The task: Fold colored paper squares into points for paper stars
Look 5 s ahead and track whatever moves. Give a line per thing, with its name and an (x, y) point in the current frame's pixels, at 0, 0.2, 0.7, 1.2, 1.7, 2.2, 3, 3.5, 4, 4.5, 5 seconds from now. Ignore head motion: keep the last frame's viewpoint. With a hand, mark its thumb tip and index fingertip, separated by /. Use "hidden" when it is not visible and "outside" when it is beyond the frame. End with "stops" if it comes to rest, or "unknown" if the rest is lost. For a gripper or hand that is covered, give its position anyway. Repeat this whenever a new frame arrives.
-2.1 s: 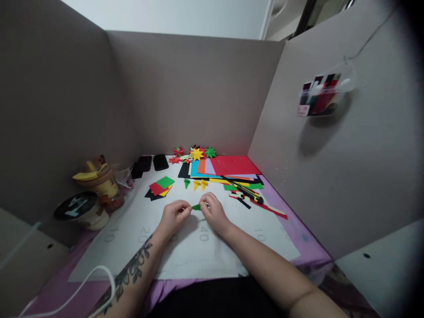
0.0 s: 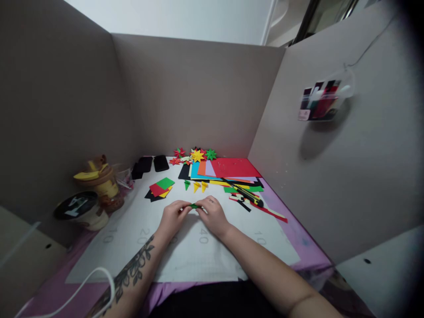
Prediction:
left hand: (190, 207)/(192, 206) (190, 207)/(192, 203) (187, 208)/(184, 201) (187, 210)/(187, 202) (192, 217)/(197, 215) (189, 225)/(198, 224) (190, 225)/(197, 222) (193, 225)/(197, 226) (193, 225)/(197, 224) (192, 228)/(195, 229) (184, 225)/(193, 216)
right hand: (198, 208)/(195, 208) (199, 209)/(195, 211) (194, 216)/(189, 211) (195, 215)/(193, 220) (201, 214)/(195, 217) (199, 212)/(198, 214) (197, 208)/(197, 210) (197, 208)/(197, 210) (197, 208)/(197, 210) (203, 202)/(203, 199) (203, 218)/(194, 219)

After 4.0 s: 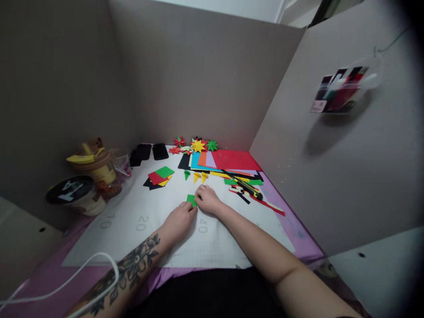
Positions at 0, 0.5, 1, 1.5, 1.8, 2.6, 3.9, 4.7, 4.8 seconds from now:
green folded paper piece: (191, 201) (193, 201) (194, 200) (194, 201) (195, 202) (196, 201) (193, 201) (199, 192) (196, 193)
left hand: (193, 214)/(196, 213) (191, 217)/(194, 219) (183, 214)/(192, 206) (191, 206)/(192, 207) (193, 203)/(192, 204) (194, 202)/(193, 203) (187, 191)/(187, 192) (196, 194)/(193, 193) (197, 195)/(193, 189)
right hand: (196, 198)/(196, 200) (202, 193)/(203, 190) (203, 208)/(194, 209) (201, 210)/(193, 213) (200, 213)/(195, 215) (199, 213)/(193, 215) (203, 213)/(193, 215) (205, 196)/(204, 199) (205, 196)/(204, 200)

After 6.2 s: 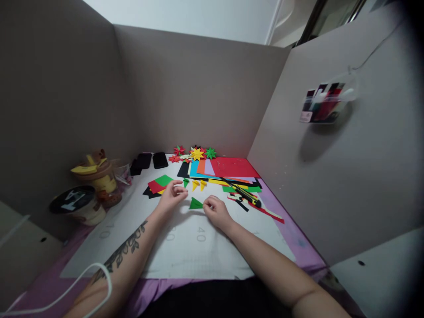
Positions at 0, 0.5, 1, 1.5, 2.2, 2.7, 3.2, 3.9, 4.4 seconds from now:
left hand: (188, 194)/(183, 185) (194, 200)/(193, 198) (198, 203)/(198, 197) (198, 203)/(196, 203) (197, 206)/(201, 205) (195, 208)/(202, 209) (199, 207)/(203, 202) (199, 203)/(198, 206) (197, 199)/(196, 203)
right hand: (206, 206)/(205, 210) (204, 208)/(197, 205) (204, 204)/(204, 208) (204, 203)/(204, 201) (204, 200)/(204, 199) (203, 201)/(205, 203) (201, 205)/(202, 203) (202, 205)/(200, 209) (203, 202)/(205, 206)

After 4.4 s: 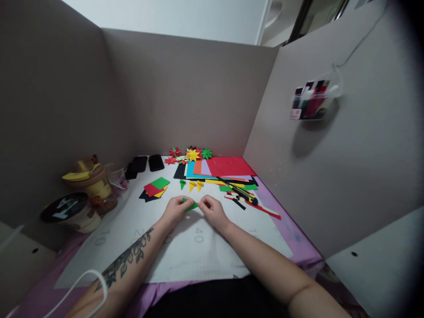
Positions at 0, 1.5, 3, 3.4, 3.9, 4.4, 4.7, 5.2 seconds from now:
left hand: (194, 200)/(194, 205) (193, 208)/(200, 204) (196, 206)/(193, 211) (195, 202)/(195, 205) (195, 203)/(197, 198) stops
right hand: (200, 203)/(202, 207) (199, 206)/(202, 204) (201, 204)/(205, 199) (202, 206)/(197, 204) stops

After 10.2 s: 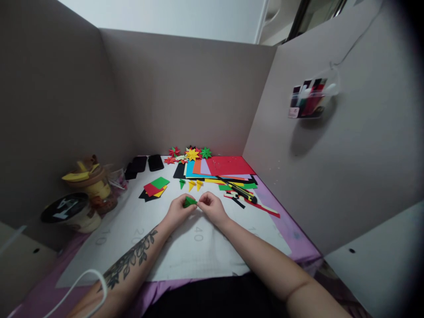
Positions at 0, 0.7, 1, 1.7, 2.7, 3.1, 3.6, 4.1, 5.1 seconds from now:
green folded paper piece: (190, 201) (188, 201) (188, 201) (188, 199) (185, 201) (189, 211) (185, 205) (188, 197) (190, 194)
left hand: (196, 205)/(195, 202) (194, 202)/(192, 200) (194, 202)/(192, 200) (193, 199)/(187, 193) (176, 196)/(174, 188) (187, 207)/(185, 204) (183, 201)/(186, 200) (185, 204)/(186, 199) (187, 200)/(184, 202)
right hand: (199, 203)/(201, 203) (198, 203)/(202, 200) (198, 204)/(204, 199) (198, 201)/(199, 202) (191, 205)/(192, 201) (191, 202)/(191, 199) (193, 206)/(187, 204) (192, 200)/(190, 199) (193, 197)/(193, 198)

